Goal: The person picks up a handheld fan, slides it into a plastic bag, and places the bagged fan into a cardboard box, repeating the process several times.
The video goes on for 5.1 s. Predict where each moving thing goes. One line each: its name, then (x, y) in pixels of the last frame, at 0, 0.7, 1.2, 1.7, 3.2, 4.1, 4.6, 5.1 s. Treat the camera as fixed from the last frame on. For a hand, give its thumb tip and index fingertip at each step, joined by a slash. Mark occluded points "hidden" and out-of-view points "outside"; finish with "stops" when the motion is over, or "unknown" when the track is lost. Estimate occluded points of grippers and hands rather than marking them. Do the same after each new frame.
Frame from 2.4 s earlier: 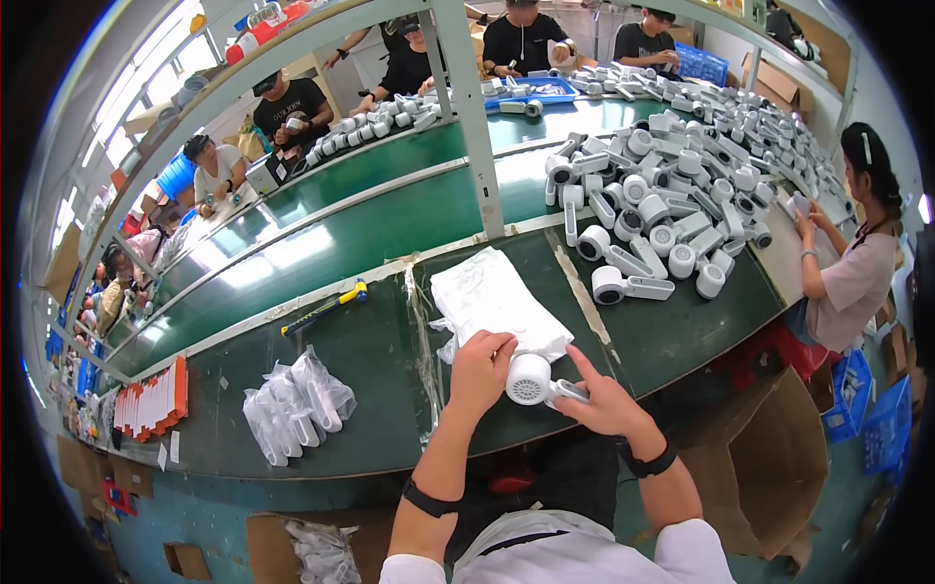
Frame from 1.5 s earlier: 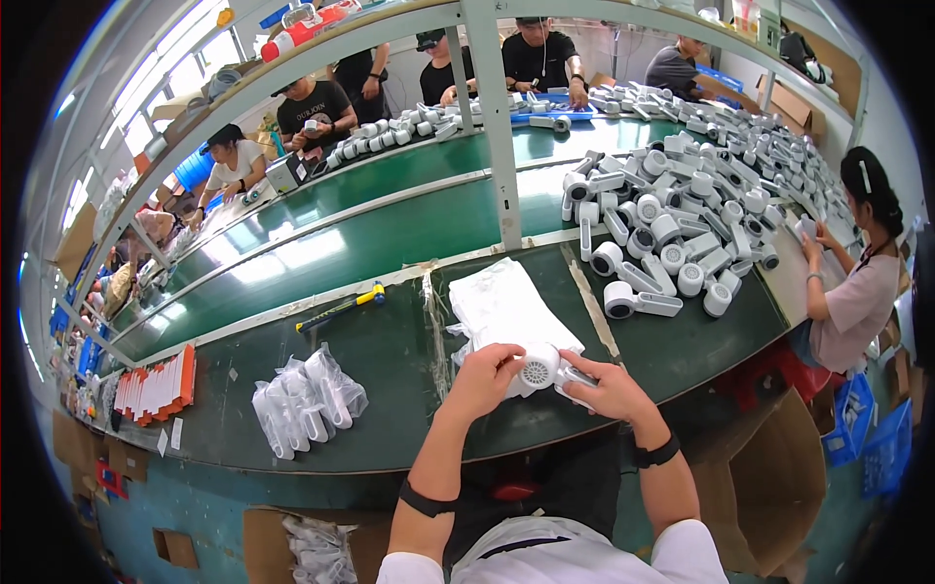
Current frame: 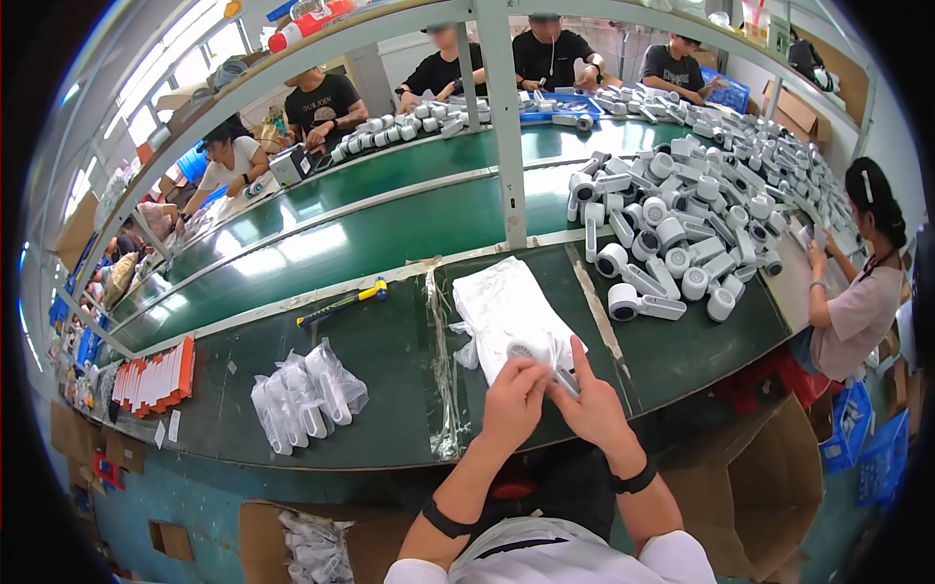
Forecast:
white handheld fan: (539, 365) (527, 373) (469, 380) (247, 423) (254, 420) stops
white handheld fan: (641, 304) (641, 304) (641, 304) (641, 304) (661, 331) (619, 365) (566, 409) (568, 417)
clear plastic bag: (529, 345) (530, 382) (482, 379) (253, 423) stops
left hand: (540, 379)/(542, 366) (511, 383)/(512, 372) (475, 388)/(480, 368) (272, 445)/(255, 437) (542, 368)/(541, 362) (529, 354)/(529, 350) (531, 348)/(529, 344) (528, 364)/(543, 354)
right hand: (556, 389)/(580, 337) (552, 380)/(552, 379) (537, 396)/(539, 397) (542, 409)/(544, 414) (661, 340)/(659, 331) (613, 386)/(617, 370) (583, 424)/(583, 394) (585, 436)/(580, 397)

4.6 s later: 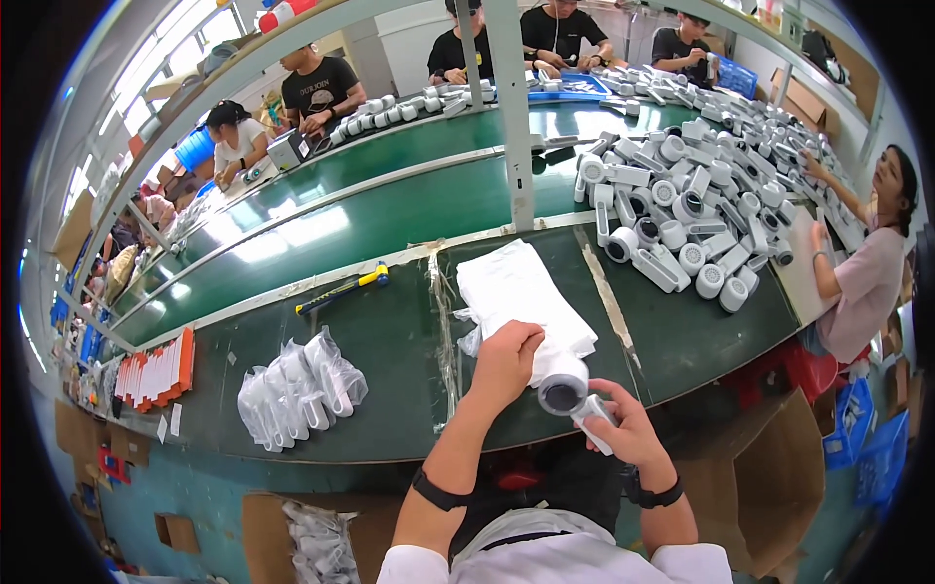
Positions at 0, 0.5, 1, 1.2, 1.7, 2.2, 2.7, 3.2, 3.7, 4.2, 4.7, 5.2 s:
white handheld fan: (574, 400) (573, 409) (583, 410) (583, 407) (574, 412) (552, 389) (568, 372) (575, 355) (552, 355) (568, 352) (544, 356) (534, 353)
clear plastic bag: (523, 299) (518, 305) (512, 307) (514, 306) (524, 303) (525, 303) (531, 306) (547, 325) (548, 350) (552, 343) (521, 345) (524, 348)
left hand: (538, 336)/(536, 332) (535, 352)/(550, 341) (545, 335)/(545, 335) (527, 334)/(537, 323) (538, 334)/(534, 330) (539, 345)/(540, 343) (528, 361)/(533, 346) (550, 375)/(559, 364) (575, 394)/(582, 384) (562, 398)/(560, 384) (518, 371)/(518, 360) (519, 398)/(517, 392)
right hand: (592, 416)/(591, 384) (593, 428)/(588, 387) (603, 423)/(596, 387) (601, 426)/(594, 390) (589, 434)/(584, 394) (572, 406)/(565, 354) (578, 391)/(581, 355) (578, 376)/(589, 342) (565, 383)/(591, 336) (587, 355)/(575, 356) (573, 356)/(552, 359) (555, 354)/(530, 365)

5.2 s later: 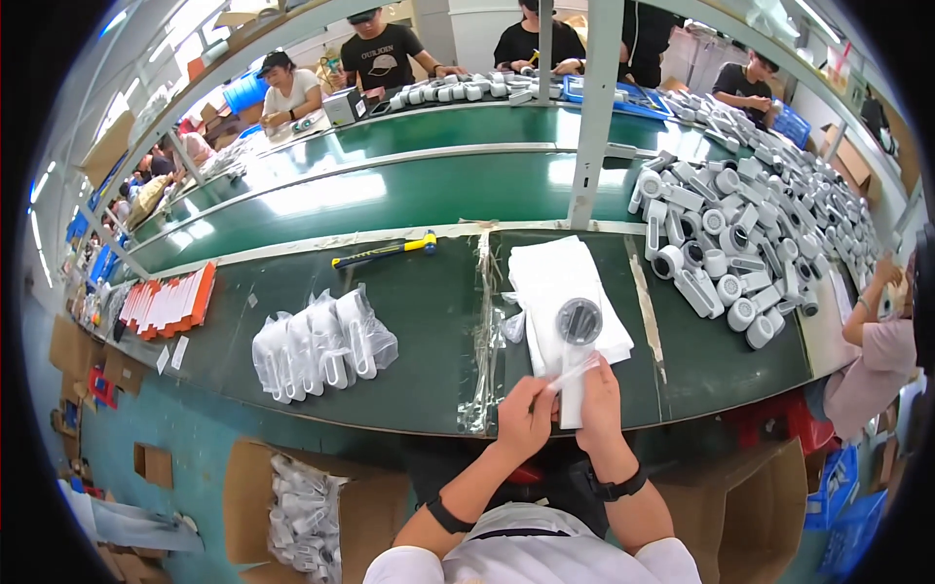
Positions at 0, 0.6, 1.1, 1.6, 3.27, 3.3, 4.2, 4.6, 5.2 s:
white handheld fan: (576, 350) (548, 363) (524, 365) (472, 356) (380, 325) stops
white handheld fan: (681, 276) (681, 276) (681, 276) (681, 276) (686, 291) (689, 293) (601, 381) (604, 362) (593, 364)
clear plastic bag: (571, 343) (544, 360) (520, 359) (470, 354) (380, 325) stops
left hand: (549, 392)/(549, 386) (547, 386)/(547, 370) (533, 399)/(530, 373) (480, 382)/(464, 350) (576, 352)/(573, 350) (575, 351)/(572, 349) (574, 347)/(573, 344) (585, 359)/(581, 356) (572, 377)/(572, 369)
right hand: (592, 355)/(566, 362) (584, 366)/(557, 364) (561, 381)/(550, 374) (524, 403)/(525, 394) (683, 329)/(682, 316) (685, 339)/(683, 321) (621, 397)/(615, 351) (613, 386)/(614, 355) (599, 388)/(598, 364)

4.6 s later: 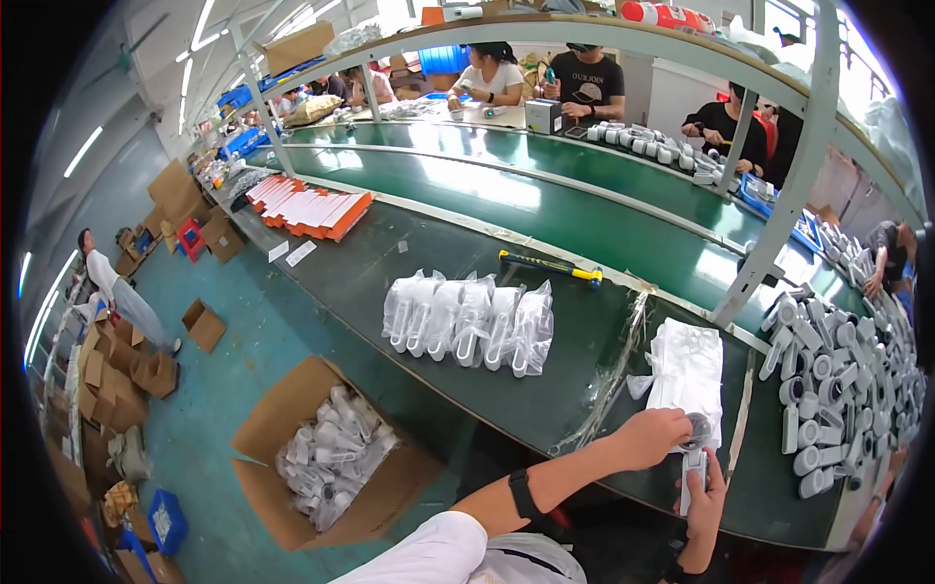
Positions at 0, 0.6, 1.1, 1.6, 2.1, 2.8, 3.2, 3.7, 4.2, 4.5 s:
white handheld fan: (694, 450) (691, 445) (682, 440) (706, 433) (666, 430) (564, 364) (350, 291) (383, 300) (388, 293) (388, 293)
clear plastic bag: (687, 384) (693, 399) (688, 422) (704, 435) (660, 432) (569, 372) (350, 291) (383, 300) (388, 293) (388, 293)
left hand: (684, 439)/(682, 435) (670, 448)/(674, 442) (675, 464)/(679, 458) (663, 493)/(669, 489) (658, 438)/(660, 436) (565, 411)/(555, 376) (357, 322)/(342, 315) (390, 317)/(383, 314) (466, 338)/(459, 322) (510, 380)/(507, 367)
right hand: (689, 473)/(701, 448) (681, 469)/(688, 449) (670, 469)/(704, 443) (696, 456)/(695, 452) (679, 456)/(663, 444) (631, 466)/(633, 460) (628, 464)/(626, 463) (631, 466)/(629, 468) (622, 465)/(621, 465) (705, 482)/(701, 479)

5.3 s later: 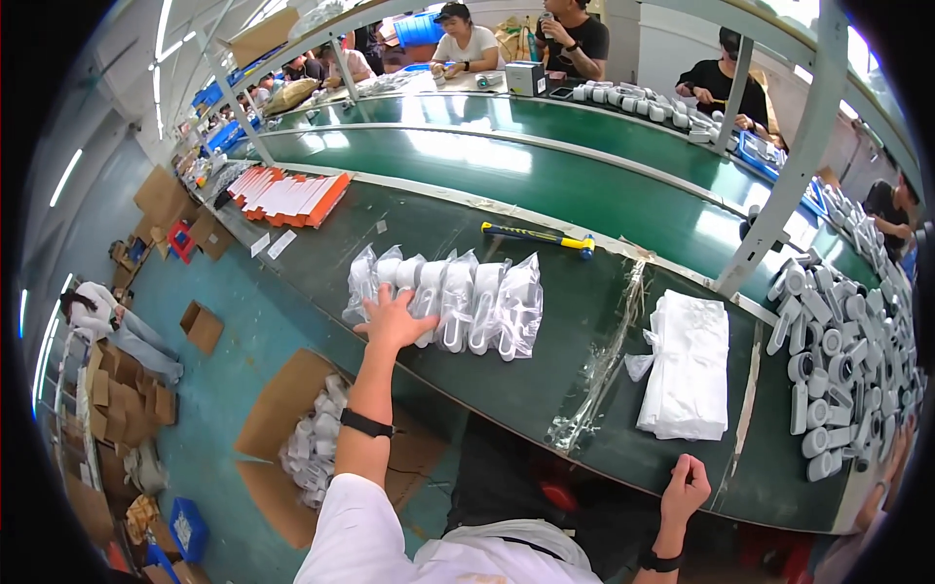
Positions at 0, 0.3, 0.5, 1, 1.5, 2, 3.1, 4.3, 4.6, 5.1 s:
white handheld fan: (387, 285) (387, 285) (378, 278) (380, 279) (381, 280) (377, 275) (381, 266) (263, 416) (310, 481) hidden
white handheld fan: (361, 285) (361, 285) (353, 285) (356, 283) (356, 281) (352, 277) (357, 268) (245, 402) (292, 466) hidden
clear plastic bag: (387, 285) (387, 285) (378, 278) (380, 279) (381, 280) (377, 275) (381, 266) (263, 416) (310, 481) hidden
clear plastic bag: (361, 285) (361, 285) (353, 285) (356, 283) (356, 281) (352, 277) (357, 268) (245, 402) (292, 466) hidden
bunch of bagged white fans: (397, 292) (393, 292) (393, 291) (394, 286) (394, 282) (391, 278) (389, 270) (267, 408) (308, 469) (324, 472)
left hand: (436, 322)/(409, 294) (430, 319)/(407, 293) (425, 320)/(404, 292) (415, 316)/(387, 280) (412, 313)/(390, 280) (418, 300)/(389, 284) (418, 287)/(394, 278) (302, 435)/(280, 425) (337, 508)/(320, 495) (360, 497)/(344, 487)
right hand: (685, 455)/(681, 459) (687, 455)/(682, 459) (689, 455)/(683, 460) (689, 455)/(683, 459) (689, 455)/(683, 460) (688, 455)/(684, 460) (698, 450)/(694, 455) (701, 444)/(702, 450) (712, 441)/(717, 442) (700, 445)/(701, 451)

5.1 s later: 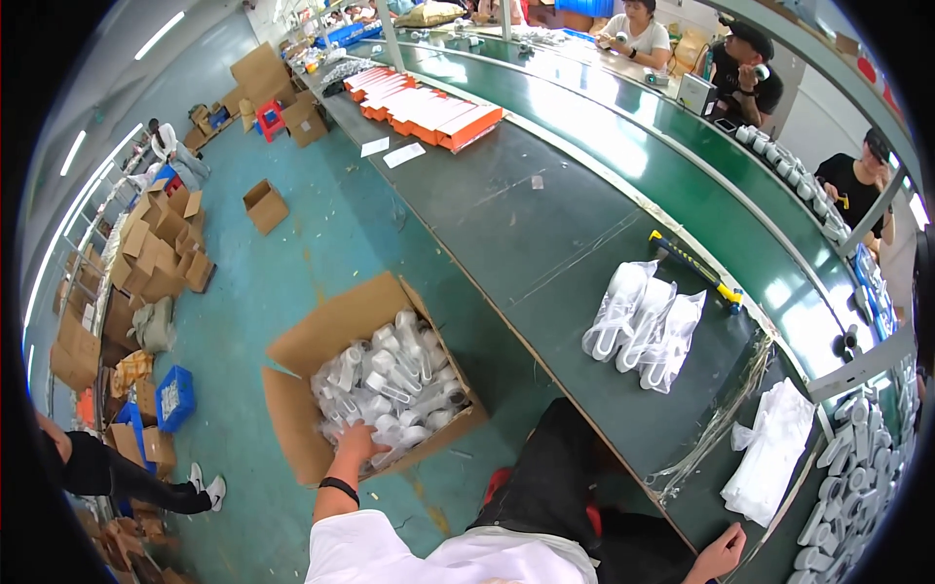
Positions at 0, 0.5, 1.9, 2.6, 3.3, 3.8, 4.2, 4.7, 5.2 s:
white handheld fan: (672, 340) (672, 340) (668, 328) (669, 329) (669, 323) (621, 305) (399, 363) hidden hidden
clear plastic bag: (672, 340) (672, 340) (668, 328) (669, 329) (669, 323) (621, 305) (399, 363) hidden hidden
bunch of bagged white fans: (643, 323) (643, 323) (637, 319) (640, 319) (644, 313) (597, 293) (380, 360) (406, 388) hidden
left hand: (389, 451)/(373, 433) (491, 333)/(476, 303) (649, 351)/(634, 329) (645, 347)/(635, 328) (647, 338)/(636, 324) (592, 333)/(575, 311) (393, 395)/(379, 384) (422, 431)/(417, 413) (497, 344)/(495, 337)
right hand: (740, 522)/(734, 526) (725, 524)/(721, 526) (723, 523)/(720, 526) (722, 524)/(719, 527) (725, 522)/(723, 524) (730, 524)/(728, 526) (733, 524)/(731, 526) (729, 526)/(729, 527) (720, 523)/(716, 529)

